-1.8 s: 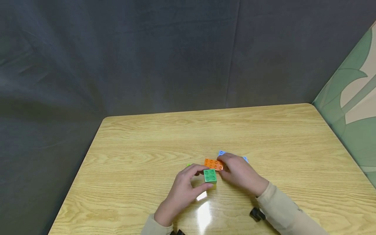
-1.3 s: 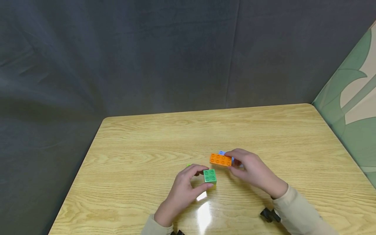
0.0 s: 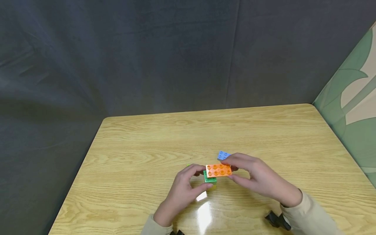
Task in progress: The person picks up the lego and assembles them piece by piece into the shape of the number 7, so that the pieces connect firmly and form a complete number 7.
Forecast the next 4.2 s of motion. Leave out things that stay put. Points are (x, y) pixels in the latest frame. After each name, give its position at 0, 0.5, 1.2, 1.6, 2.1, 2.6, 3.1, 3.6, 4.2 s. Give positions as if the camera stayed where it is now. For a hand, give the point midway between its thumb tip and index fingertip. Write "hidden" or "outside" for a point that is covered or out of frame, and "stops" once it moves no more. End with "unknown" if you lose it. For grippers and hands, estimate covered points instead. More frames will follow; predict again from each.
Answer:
long orange lego brick: (219, 170) (214, 175) (209, 175) (207, 176) stops
right hand: (230, 170) (224, 176) (219, 177) (216, 177) stops

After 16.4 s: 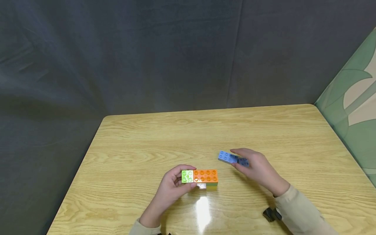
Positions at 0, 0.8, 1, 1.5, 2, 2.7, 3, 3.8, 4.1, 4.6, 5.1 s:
long blue lego brick: (228, 157) (228, 157) (228, 157) (228, 158) (229, 156) (225, 155) (222, 157) (212, 164) (207, 167) (200, 172) (196, 174)
right hand: (236, 158) (237, 158) (236, 159) (237, 160) (238, 157) (235, 157) (232, 159) (222, 166) (217, 169) (209, 174) (206, 175)

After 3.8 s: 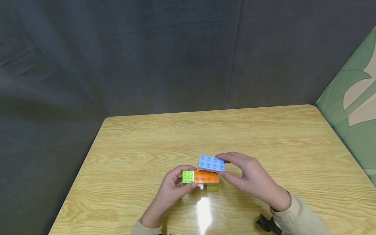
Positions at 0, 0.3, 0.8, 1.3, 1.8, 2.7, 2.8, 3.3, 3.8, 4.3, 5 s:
long blue lego brick: (211, 164) (206, 168) (199, 172) (195, 174) stops
right hand: (222, 166) (216, 170) (209, 174) (206, 175) stops

